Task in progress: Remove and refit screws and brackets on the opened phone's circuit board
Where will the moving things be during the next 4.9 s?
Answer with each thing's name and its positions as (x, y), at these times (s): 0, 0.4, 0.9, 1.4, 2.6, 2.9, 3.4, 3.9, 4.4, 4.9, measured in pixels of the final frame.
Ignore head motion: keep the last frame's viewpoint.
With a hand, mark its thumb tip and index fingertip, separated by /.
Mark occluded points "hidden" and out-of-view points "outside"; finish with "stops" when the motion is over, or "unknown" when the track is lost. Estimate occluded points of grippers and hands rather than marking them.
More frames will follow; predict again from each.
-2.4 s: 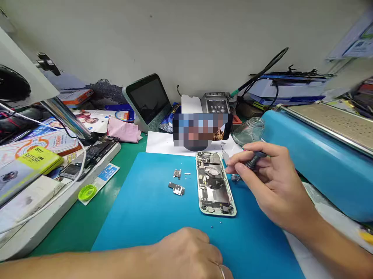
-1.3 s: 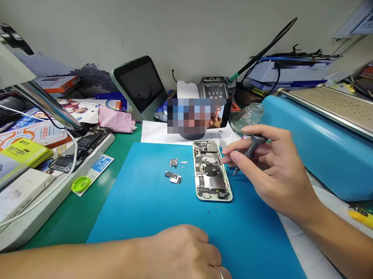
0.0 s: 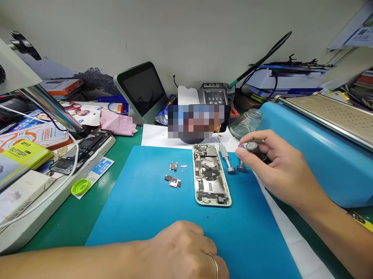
dark gray precision screwdriver: (256, 151) (269, 146) hidden hidden hidden hidden hidden hidden hidden (279, 173)
silver precision screwdriver: (226, 157) (226, 157) (226, 157) (226, 157) (225, 152) (232, 152) (247, 149) (239, 146) (233, 172) (220, 181)
right hand: (237, 145)/(238, 143) (244, 140)/(251, 122) (250, 145)/(244, 138) (241, 151)/(234, 151) (229, 170)/(223, 170) (235, 154)/(229, 152) (256, 136)/(249, 137) (231, 153)/(233, 128) (222, 181)/(237, 152) (213, 189)/(216, 165)

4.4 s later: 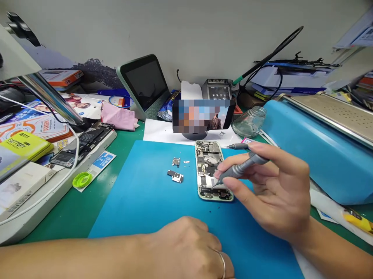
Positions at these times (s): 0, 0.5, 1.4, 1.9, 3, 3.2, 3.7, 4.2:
silver precision screwdriver: (240, 168) (226, 177) (222, 178) stops
left hand: outside outside outside (243, 263)/(212, 269) (207, 254)/(205, 198) (208, 252)/(206, 199) stops
right hand: (227, 177)/(247, 149) (218, 185)/(225, 161) (216, 184)/(218, 157) (215, 186)/(219, 157) (219, 189)/(222, 163) (217, 191)/(221, 165) (216, 187)/(217, 163) (218, 184)/(217, 163)

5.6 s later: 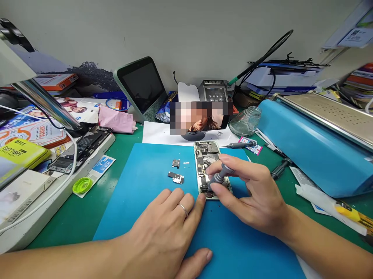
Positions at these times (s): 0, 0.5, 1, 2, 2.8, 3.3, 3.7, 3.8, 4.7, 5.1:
right hand: (218, 184)/(220, 156) (225, 184)/(218, 158) (225, 186)/(219, 163) (221, 182)/(214, 168) (221, 184)/(216, 168) (219, 184)/(215, 172) (219, 182)/(215, 170) (219, 183)/(215, 170) (221, 181)/(218, 165) (220, 185)/(217, 168)

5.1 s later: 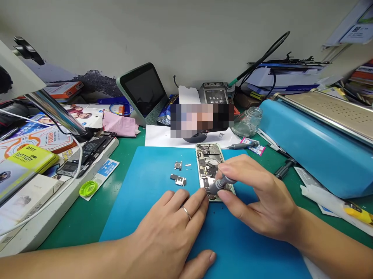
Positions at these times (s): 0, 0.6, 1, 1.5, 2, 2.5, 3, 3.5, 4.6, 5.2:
right hand: (221, 188)/(217, 171) (217, 190)/(212, 173) (220, 189)/(210, 173) (220, 190)/(210, 175) (219, 188)/(213, 170) (218, 190)/(212, 174) (215, 192)/(210, 176) (221, 185)/(213, 169) (224, 187)/(214, 170) (221, 186)/(213, 172)

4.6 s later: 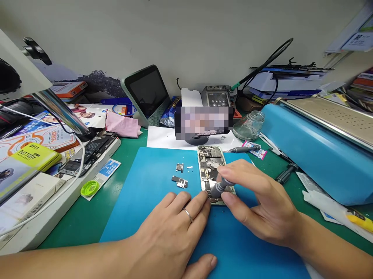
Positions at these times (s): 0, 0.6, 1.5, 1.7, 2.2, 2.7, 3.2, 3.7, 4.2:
right hand: (226, 189)/(218, 172) (223, 189)/(217, 174) (222, 189)/(217, 172) (220, 192)/(215, 175) (223, 190)/(215, 176) (222, 190)/(219, 176) (227, 191)/(222, 177) (224, 193)/(220, 183) (222, 196)/(224, 177)

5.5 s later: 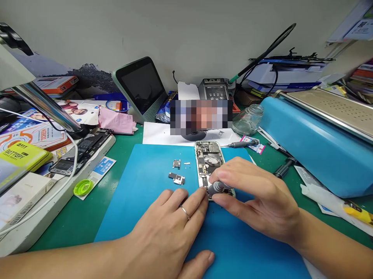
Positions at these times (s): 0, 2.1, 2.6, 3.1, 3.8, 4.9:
silver precision screwdriver: (217, 187) (233, 175) (229, 175) (227, 177) (237, 166) (241, 175)
right hand: (216, 193)/(212, 180) (222, 182)/(218, 157) (220, 184)/(215, 160) (220, 186)/(219, 160) (228, 162)/(242, 134) (232, 177)/(254, 149)

